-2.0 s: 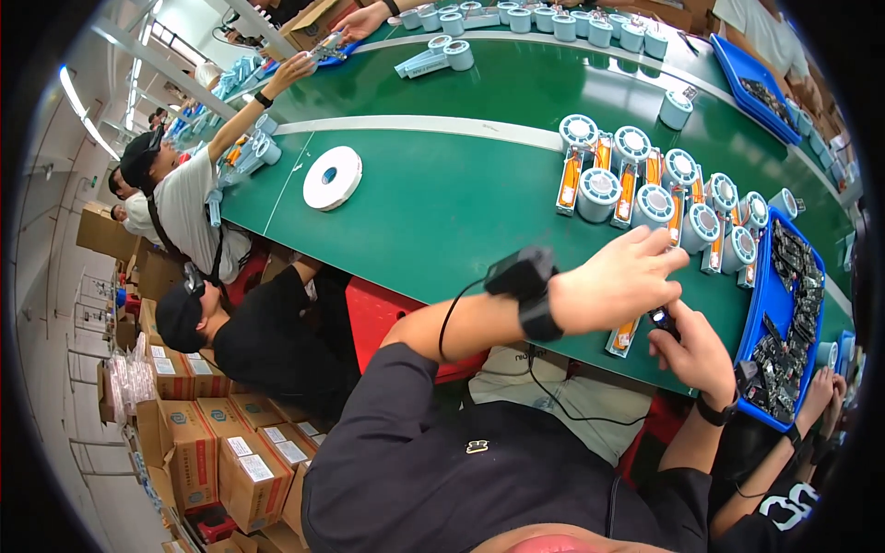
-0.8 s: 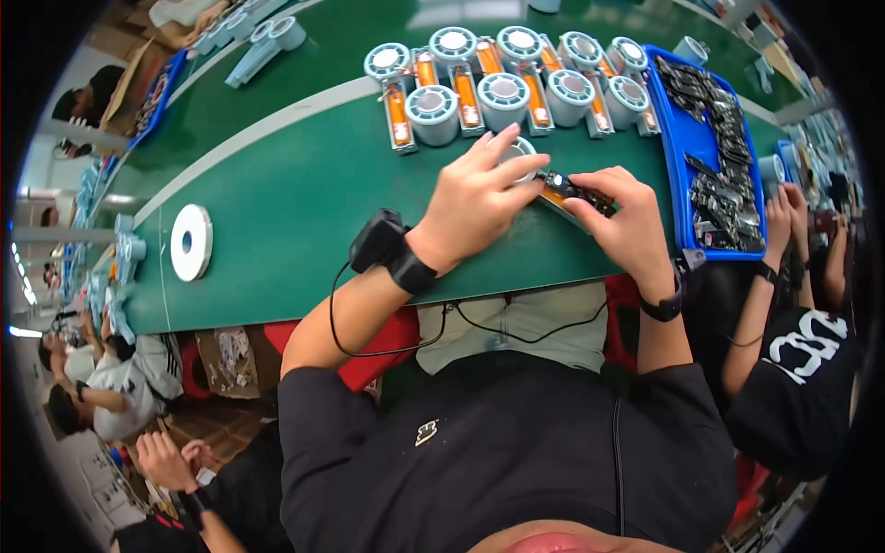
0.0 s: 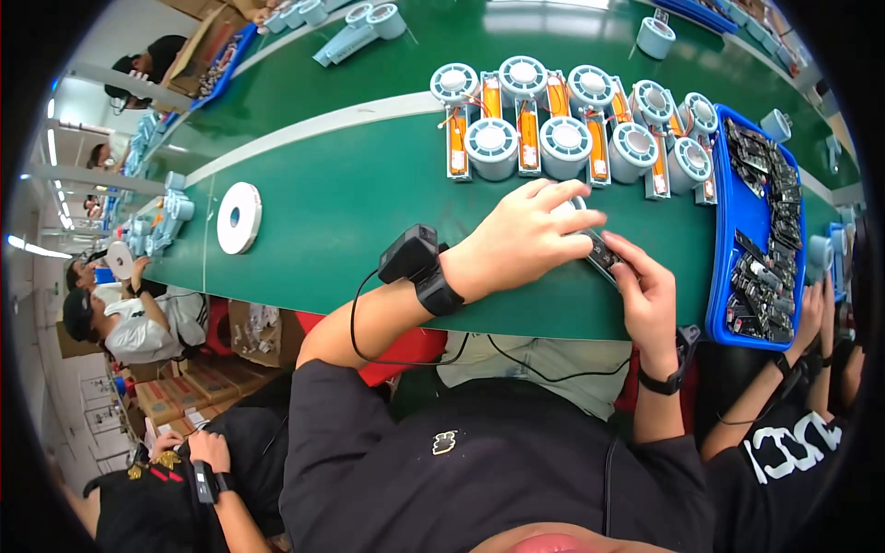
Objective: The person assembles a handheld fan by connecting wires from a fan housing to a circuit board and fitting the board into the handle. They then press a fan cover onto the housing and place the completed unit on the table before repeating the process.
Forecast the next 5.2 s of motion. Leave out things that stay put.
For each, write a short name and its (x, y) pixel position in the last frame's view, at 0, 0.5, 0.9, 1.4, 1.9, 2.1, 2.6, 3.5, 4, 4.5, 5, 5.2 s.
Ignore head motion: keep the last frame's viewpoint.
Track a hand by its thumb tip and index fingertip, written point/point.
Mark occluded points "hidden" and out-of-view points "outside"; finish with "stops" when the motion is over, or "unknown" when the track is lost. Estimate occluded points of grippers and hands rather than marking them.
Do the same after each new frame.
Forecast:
light blue fan housing with orange battery: (589, 238) (447, 33) (457, 45) (457, 45) (457, 45) (457, 45) (457, 45) (457, 45) (457, 45) hidden hidden hidden
black circuit board: (603, 254) (468, 20) (471, 28) (471, 28) (471, 28) (471, 28) (471, 28) (471, 28) (471, 28) hidden hidden hidden
light blue fan covers: (361, 32) (361, 32) (397, 23) (190, 228) (200, 241) (200, 241) (200, 241) hidden hidden hidden hidden hidden
light blue fan housing with orange battery: (455, 111) (455, 111) (455, 111) (455, 111) (455, 111) (449, 101) (567, 239) (580, 245) stops
black circuit board: hidden hidden hidden hidden hidden hidden (748, 232) (547, 258) (574, 264) (533, 255) (542, 217) (553, 224)
left hand: (570, 244)/(568, 240) (425, 48)/(415, 45) (382, 47)/(366, 37) (206, 233)/(193, 246) (468, 182)/(459, 133) (459, 158)/(450, 115) (564, 327)/(572, 284) (552, 255)/(579, 240) (573, 274)/(587, 253) (561, 262)/(560, 252) (553, 243)/(562, 222) (550, 237)/(563, 212)
right hand: (612, 270)/(603, 242) (617, 269)/(613, 252) (616, 273)/(609, 264) (622, 263)/(614, 255) (642, 278)/(636, 265) (658, 294)/(651, 282) (742, 231)/(742, 219) (589, 276)/(592, 257) (592, 276)/(594, 258) (588, 278)/(583, 266) (585, 252)/(584, 244) (575, 245)/(577, 239)

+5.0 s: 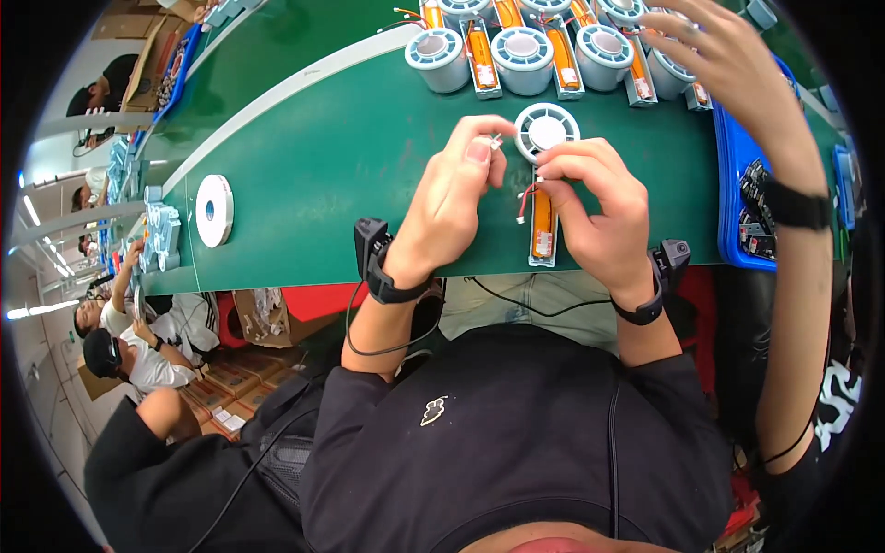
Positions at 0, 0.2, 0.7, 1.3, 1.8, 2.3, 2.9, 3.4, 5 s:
black circuit board: (495, 142) (509, 148) (522, 169) (521, 175) (496, 171) (509, 176) (534, 197) hidden (508, 150)
left hand: (512, 170)/(520, 145) (506, 162)/(519, 134) (527, 181)/(535, 152) (528, 185)/(537, 162) (519, 186)/(516, 134) (524, 191)/(525, 151) (527, 203)/(536, 171) (521, 188)/(525, 164) (524, 200)/(529, 168)
right hand: (551, 175)/(547, 165) (539, 168)/(538, 161) (543, 162)/(547, 161) (556, 166)/(569, 159) (562, 177)/(560, 151) (547, 169)/(539, 159) (551, 197)/(544, 186) (529, 189)/(533, 169) (548, 185)/(545, 181)

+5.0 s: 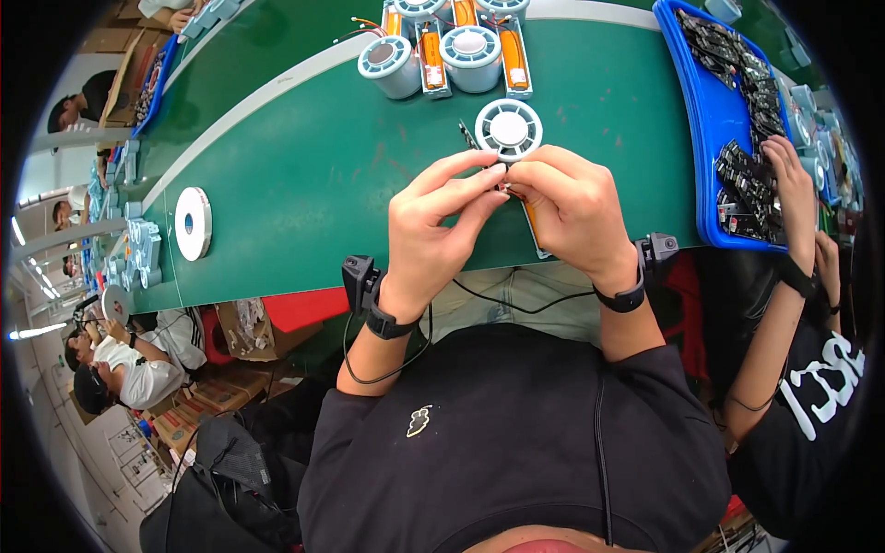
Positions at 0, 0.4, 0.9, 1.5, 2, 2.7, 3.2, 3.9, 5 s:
light blue fan housing with orange battery: (519, 163) (519, 163) (519, 163) (519, 163) (519, 163) (519, 163) (522, 170) (547, 182) (516, 182)
black circuit board: (478, 149) (477, 135) (468, 144) (470, 134) (479, 130) (472, 132) (558, 196) (558, 157) (534, 183)
left hand: (497, 199)/(500, 165) (499, 191)/(511, 169) (498, 203)/(508, 188) (496, 193)/(505, 177) (502, 190)/(515, 174) (504, 190)/(510, 168) (532, 216)/(548, 185) (540, 176)/(542, 166) (507, 187)/(517, 174)
right hand: (521, 182)/(517, 177) (523, 181)/(519, 179) (522, 197)/(519, 192) (519, 189)/(515, 189) (522, 182)/(512, 174) (530, 187)/(512, 171) (530, 220)/(541, 207) (564, 184)/(577, 153) (544, 199)/(547, 169)

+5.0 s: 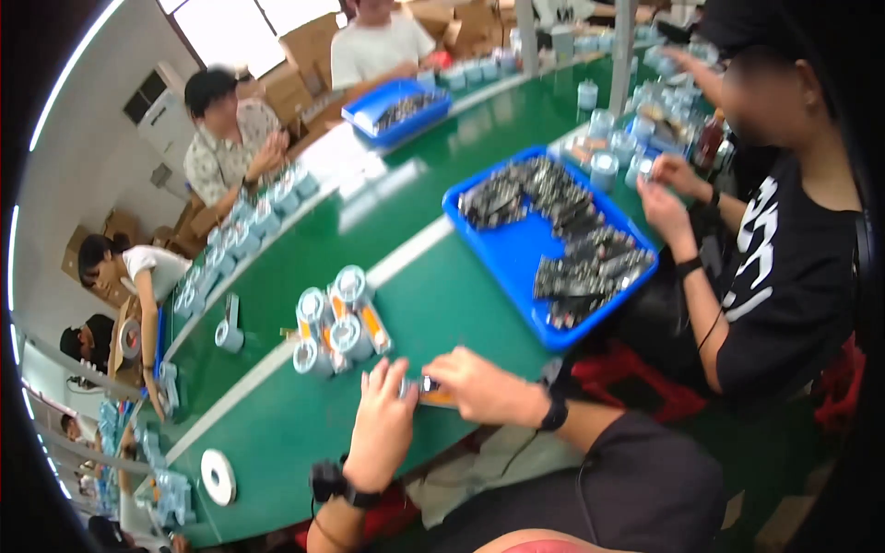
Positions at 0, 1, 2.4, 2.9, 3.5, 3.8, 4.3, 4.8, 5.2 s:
light blue fan housing with orange battery: (411, 391) (411, 381) (434, 377) (434, 376) (437, 375) (437, 377) (450, 372) (433, 375) (257, 251)
black circuit board: (427, 384) (425, 383) (454, 380) (455, 378) (456, 376) (455, 377) (471, 368) (470, 375) (267, 233)
left hand: (410, 396)/(413, 385) (412, 392)/(414, 388) (434, 390)/(434, 383) (435, 395)/(436, 386) (435, 392)/(436, 382) (436, 393)/(433, 387) (446, 387)/(463, 381) (434, 398)/(445, 390) (264, 259)/(264, 250)
right hand: (439, 390)/(430, 372) (436, 391)/(427, 376) (470, 392)/(458, 368) (465, 389)/(453, 369) (459, 388)/(453, 369) (464, 384)/(449, 368) (487, 373)/(476, 363) (473, 381)/(468, 361) (475, 377)/(469, 354)

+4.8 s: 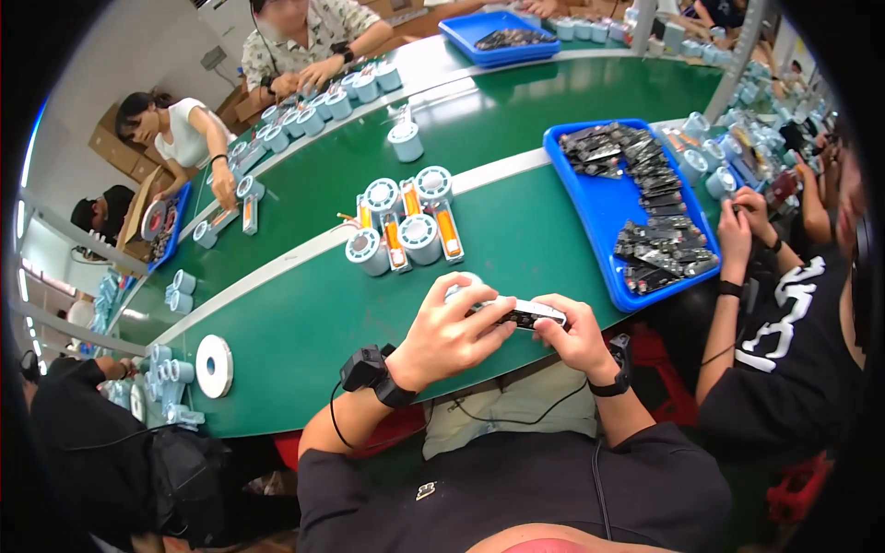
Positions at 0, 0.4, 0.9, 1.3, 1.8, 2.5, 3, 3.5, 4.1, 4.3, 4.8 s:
light blue fan housing with orange battery: (495, 306) (329, 133) (344, 161) (344, 161) (344, 161) (344, 161) (344, 161) (344, 161) hidden hidden hidden
black circuit board: (527, 317) (343, 119) (360, 144) (360, 144) (360, 144) hidden hidden hidden hidden hidden hidden
light blue fan housing with orange battery: (365, 243) (365, 243) (370, 242) (338, 260) (448, 329) (464, 312) stops
black circuit board: hidden hidden hidden hidden hidden (652, 228) (591, 249) (559, 283) (400, 348) (426, 339) (435, 332)
left hand: (493, 329)/(510, 323) (333, 143)/(336, 134) (383, 229)/(359, 191) (339, 270)/(324, 230) (437, 342)/(451, 330) (403, 367)/(409, 356) outside (367, 481)/(348, 446) (419, 354)/(407, 334) (415, 339)/(416, 319) (441, 343)/(439, 315)
right hand: (530, 323)/(526, 303) (537, 319)/(531, 296) (530, 319)/(528, 316) (528, 311)/(522, 309) (548, 309)/(541, 302) (642, 222)/(648, 211) (569, 247)/(578, 237) (555, 281)/(567, 258) (498, 335)/(505, 325) (476, 320)/(480, 313) (458, 329)/(450, 320)

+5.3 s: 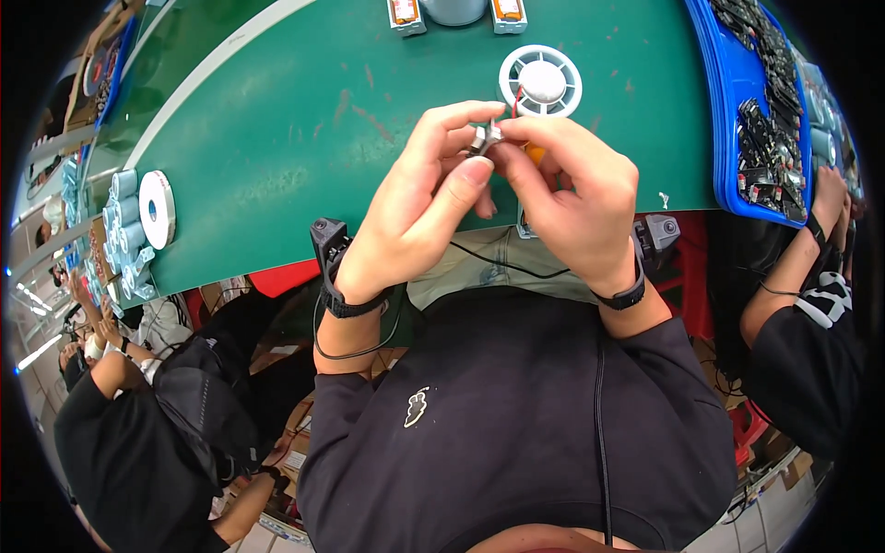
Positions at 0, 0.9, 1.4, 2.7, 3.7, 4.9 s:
black circuit board: (484, 140) (463, 148) (445, 166) hidden hidden (473, 136)
left hand: (484, 165)/(493, 108) (468, 171)/(476, 110) (483, 174)/(490, 115) (498, 196)/(512, 172) (461, 148)/(462, 116) (477, 151)/(485, 106)
right hand: (505, 150)/(506, 134) (549, 172)/(551, 161) (556, 161)/(549, 152) (519, 171)/(536, 167) (568, 128)/(562, 117) (511, 138)/(507, 125)

